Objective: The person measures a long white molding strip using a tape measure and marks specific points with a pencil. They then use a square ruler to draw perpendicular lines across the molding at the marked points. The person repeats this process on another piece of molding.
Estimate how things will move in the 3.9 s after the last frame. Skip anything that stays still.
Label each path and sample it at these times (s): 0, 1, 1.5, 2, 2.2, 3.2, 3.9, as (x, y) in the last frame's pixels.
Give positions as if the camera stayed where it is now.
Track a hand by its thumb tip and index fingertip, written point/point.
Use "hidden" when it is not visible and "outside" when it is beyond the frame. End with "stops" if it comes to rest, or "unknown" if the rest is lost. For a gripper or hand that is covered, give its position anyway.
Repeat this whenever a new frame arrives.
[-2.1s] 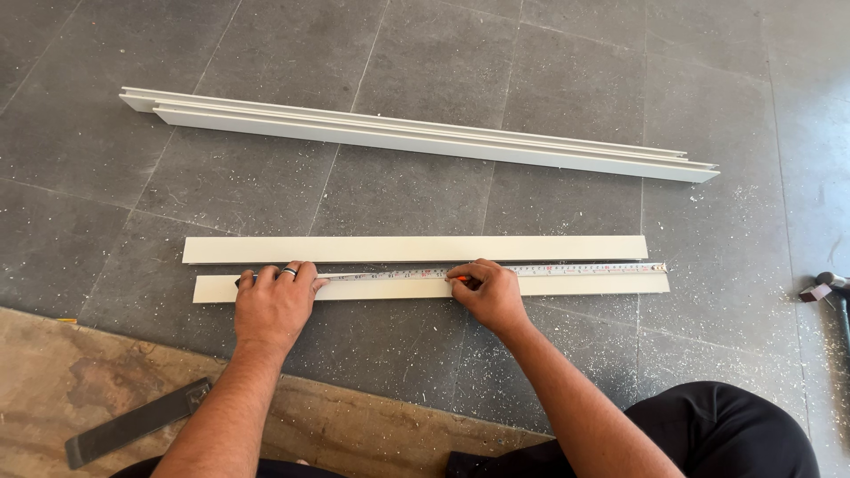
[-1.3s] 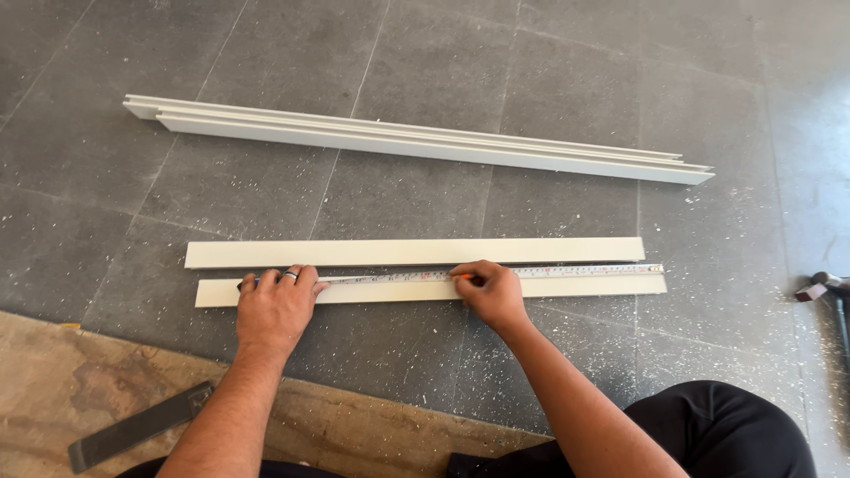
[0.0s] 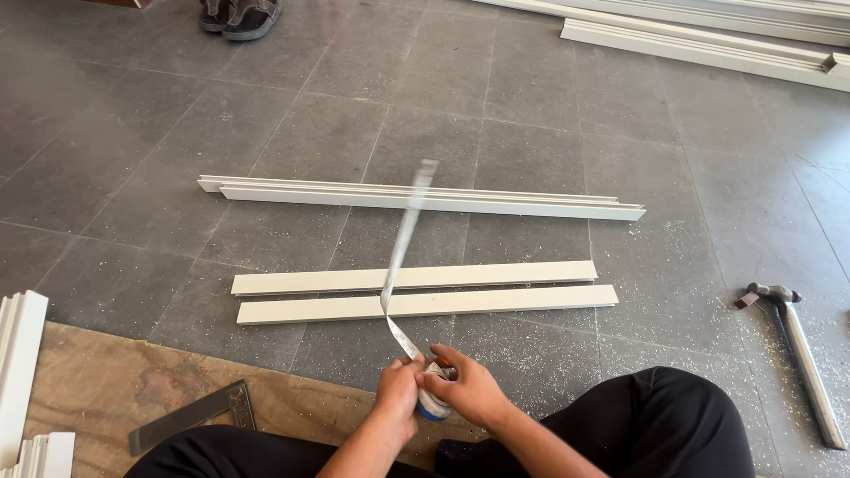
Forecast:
tape measure: (433, 394) (508, 328) (525, 311) (525, 306) (523, 304) (516, 303) (514, 302)
left hand: (418, 353)/(425, 356) (346, 317)/(352, 318) (373, 311)/(358, 325) (390, 326)/(376, 304) (393, 327)/(386, 306) (399, 330)/(396, 311) (401, 329)/(398, 309)
right hand: (422, 379)/(436, 346) (492, 342)/(489, 332) (514, 306)/(510, 306) (514, 296)/(513, 302) (515, 296)/(514, 302) (514, 300)/(517, 305) (514, 292)/(517, 299)

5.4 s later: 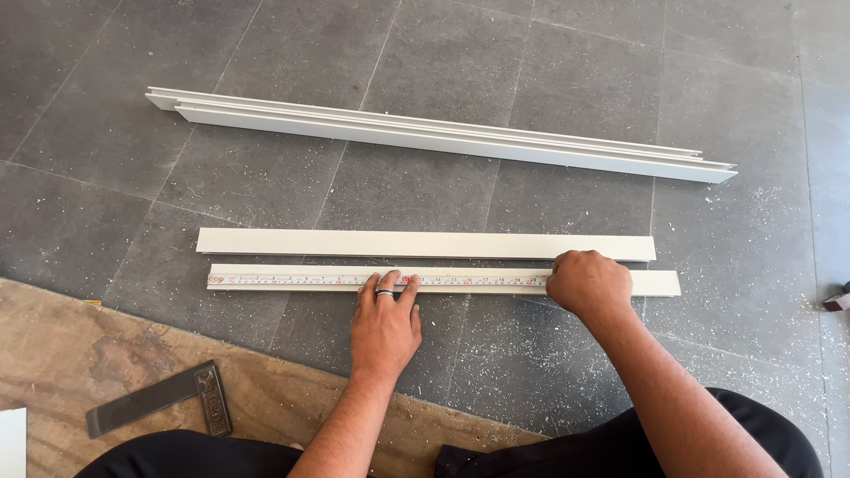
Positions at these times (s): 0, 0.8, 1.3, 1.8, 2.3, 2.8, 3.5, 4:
tape measure: (555, 283) (554, 283) (555, 284) (559, 282) (534, 320) (442, 354) (350, 322) (330, 297)
left hand: (415, 309)/(413, 279) (414, 309)/(411, 280) (414, 309)/(412, 280) (414, 313)/(412, 278) (457, 329)/(447, 329) (432, 331)/(443, 331) (386, 294)/(384, 301) (366, 268)/(364, 276)
right hand: (562, 275)/(558, 281) (559, 276)/(564, 282) (561, 276)/(563, 285) (560, 276)/(563, 280) (521, 316)/(524, 315) (450, 351)/(443, 343) (604, 275)/(629, 255) (578, 264)/(605, 236)

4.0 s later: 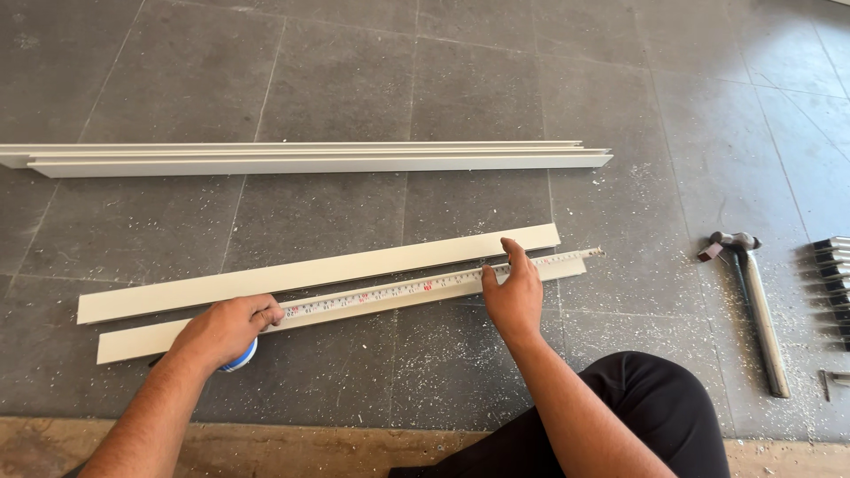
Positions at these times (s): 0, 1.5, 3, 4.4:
tape measure: (240, 351) (233, 321) (242, 323) (294, 344)
short orange pencil: hidden hidden (388, 266) (398, 302)
left hand: (277, 312)/(278, 319) (268, 313)/(256, 312) (271, 320)/(254, 303) (326, 350)/(317, 341)
right hand: (487, 270)/(507, 239) (467, 282)/(500, 247) (384, 291)/(387, 278) (393, 321)/(400, 320)

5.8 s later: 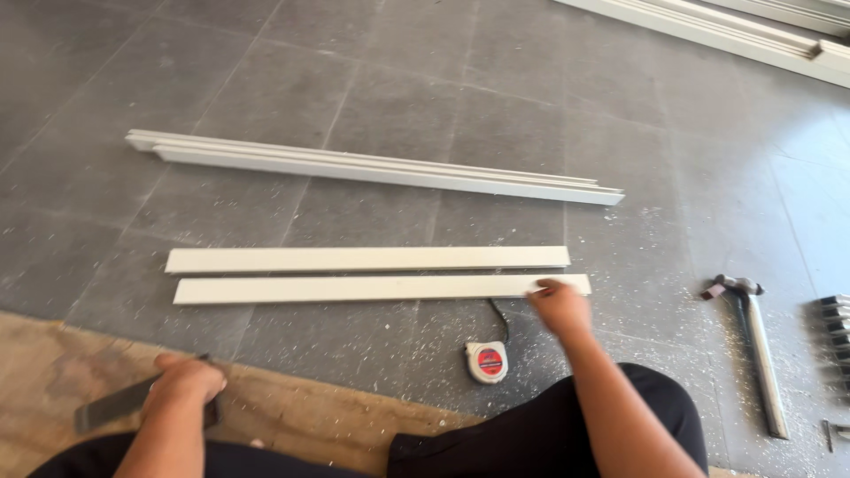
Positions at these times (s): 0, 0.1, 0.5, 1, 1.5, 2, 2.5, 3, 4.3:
short orange pencil: hidden hidden hidden hidden (588, 266) (569, 275) (549, 285) (528, 296) (431, 241)
dark metal try square: (130, 401) (130, 401) (130, 401) (130, 401) (130, 401) (130, 401) (192, 386) (196, 404) (368, 255)
short white molding strip: (368, 258) (368, 258) (368, 258) (379, 254) (377, 255) (380, 253) (389, 259) stops
left hand: (194, 380)/(144, 363) (206, 381)/(154, 358) (377, 313)/(364, 245) (381, 291)/(376, 240) (380, 290)/(378, 240) (383, 290)/(380, 236) (261, 382)/(229, 374) (248, 380)/(223, 386) (358, 305)/(346, 282)
right hand: (528, 296)/(540, 285) (570, 278)/(590, 268) (575, 277)/(580, 271) (575, 266)/(579, 255) (574, 265)/(578, 256) (594, 267)/(596, 257) (579, 264)/(579, 256) (510, 290)/(514, 277) (411, 289)/(423, 245)

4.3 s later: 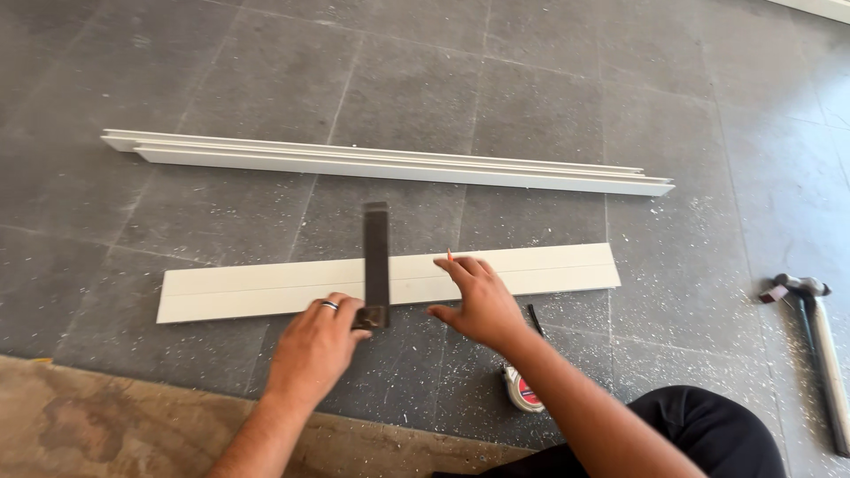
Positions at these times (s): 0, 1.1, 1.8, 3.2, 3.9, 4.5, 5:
short orange pencil: (450, 258) (439, 249) (439, 253) (440, 253) (454, 270) (424, 293) (420, 300)
dark metal try square: (377, 272) (380, 275) (390, 284) (394, 282) stops
left hand: (369, 335)/(354, 307) (385, 331)/(375, 277) (402, 340)/(393, 289) (410, 339)/(398, 288) stops
right hand: (429, 314)/(440, 261) (444, 310)/(432, 251) (444, 312)/(433, 254) (449, 310)/(432, 255) (453, 267)/(448, 257) (425, 295)/(423, 285) (424, 300)/(421, 297)

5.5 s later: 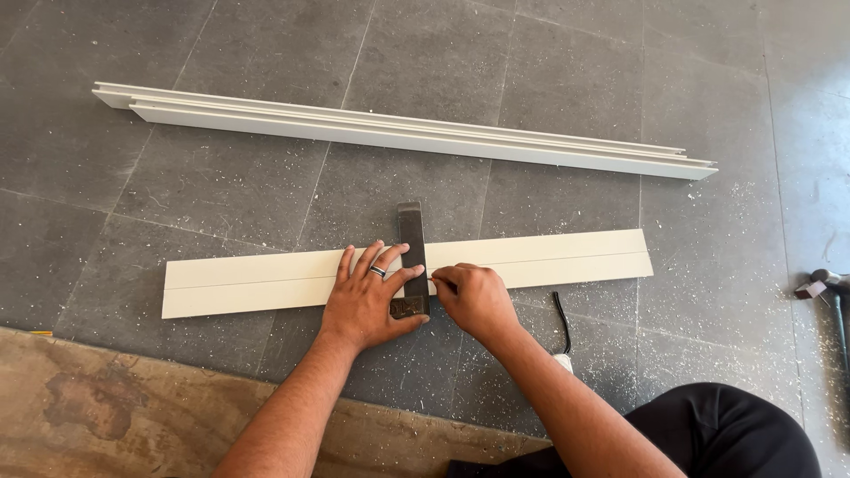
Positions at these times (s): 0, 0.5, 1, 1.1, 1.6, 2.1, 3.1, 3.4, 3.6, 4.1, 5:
short orange pencil: (436, 279) (446, 303) (437, 250) (435, 248) (434, 252) (433, 247) (435, 263) (435, 278) (433, 276) (438, 279) (491, 300)
right hand: (442, 284)/(438, 281) (447, 304)/(443, 300) (440, 250)/(439, 242) (439, 249)/(437, 241) (440, 254)/(437, 248) (436, 249)/(433, 245) (441, 259)/(438, 252) (442, 279)/(436, 271) (439, 279)/(437, 272) (446, 283)/(442, 275) (499, 303)/(487, 295)

